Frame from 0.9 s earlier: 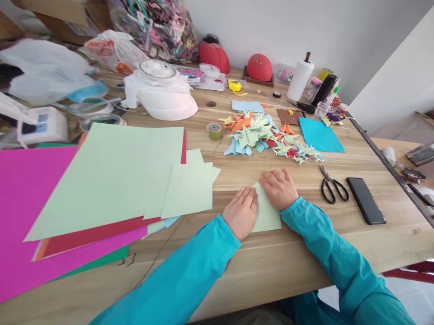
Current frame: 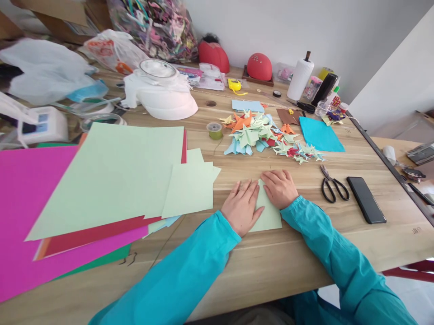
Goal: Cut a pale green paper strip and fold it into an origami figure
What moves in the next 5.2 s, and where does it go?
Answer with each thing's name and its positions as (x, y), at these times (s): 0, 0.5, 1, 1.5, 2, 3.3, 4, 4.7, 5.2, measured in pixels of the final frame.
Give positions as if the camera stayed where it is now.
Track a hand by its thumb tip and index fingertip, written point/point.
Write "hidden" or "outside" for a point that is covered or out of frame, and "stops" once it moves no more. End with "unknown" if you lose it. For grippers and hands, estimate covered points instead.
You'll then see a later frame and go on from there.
folded pale green paper: (264, 211) (264, 211) (264, 211) (264, 210) (260, 208) (252, 214) (244, 228) (245, 232) (250, 213)
left hand: (264, 206)/(261, 187) (263, 206)/(261, 187) (263, 206)/(262, 187) (263, 208)/(259, 187) (250, 207)/(249, 199) (252, 190)/(253, 192) (256, 199)/(253, 208) (258, 203)/(255, 213) (253, 187)/(252, 195)
right hand: (265, 185)/(260, 177) (265, 185)/(259, 180) (265, 185)/(257, 180) (265, 185)/(258, 181) (265, 184)/(258, 179) (271, 191)/(266, 192) (269, 197)/(265, 198) (268, 203)/(267, 205) (270, 193)/(269, 193)

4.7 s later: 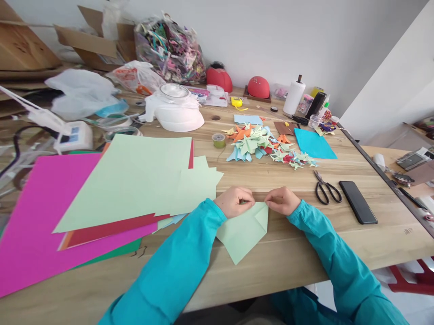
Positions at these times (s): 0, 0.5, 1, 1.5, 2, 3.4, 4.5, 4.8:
folded pale green paper: (244, 230) (249, 213) (259, 208) (260, 227) (264, 213) (265, 214) (262, 213) (262, 212)
left hand: (256, 203)/(254, 212) (252, 188)/(251, 196) (255, 190)/(253, 192) (261, 192)/(254, 203) (253, 188)/(254, 183) (258, 196)/(264, 191) stops
right hand: (266, 204)/(265, 206) (267, 194)/(266, 195) (268, 192)/(269, 196) (260, 203)/(265, 207) (267, 193)/(269, 194) (270, 212)/(264, 200) (263, 224)/(263, 197) (263, 225)/(263, 197)

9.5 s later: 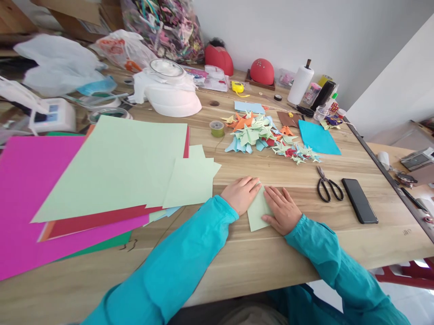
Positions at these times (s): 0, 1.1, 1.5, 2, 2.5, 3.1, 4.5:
left hand: (254, 191)/(261, 185) (261, 195)/(263, 186) (263, 195)/(262, 186) (264, 195)/(263, 185) (264, 195)/(263, 185) (263, 195)/(265, 184) (262, 194)/(261, 195)

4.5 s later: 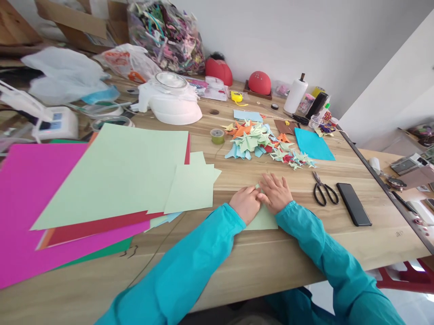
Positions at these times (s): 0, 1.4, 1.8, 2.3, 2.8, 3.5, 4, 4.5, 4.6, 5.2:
left hand: (260, 200)/(259, 200) (261, 199)/(261, 200) (261, 200)/(262, 198) (252, 195)/(249, 190) (250, 195)/(249, 191) (256, 196)/(260, 192) (257, 196)/(260, 190) (258, 198)/(262, 193) stops
right hand: (257, 195)/(259, 184) (278, 219)/(277, 198) (265, 196)/(259, 193) (261, 197)/(255, 196) (261, 197)/(255, 195) (263, 192)/(256, 192) (263, 191)/(258, 190) (263, 190)/(258, 190) (263, 191)/(258, 188) (262, 192)/(257, 183)

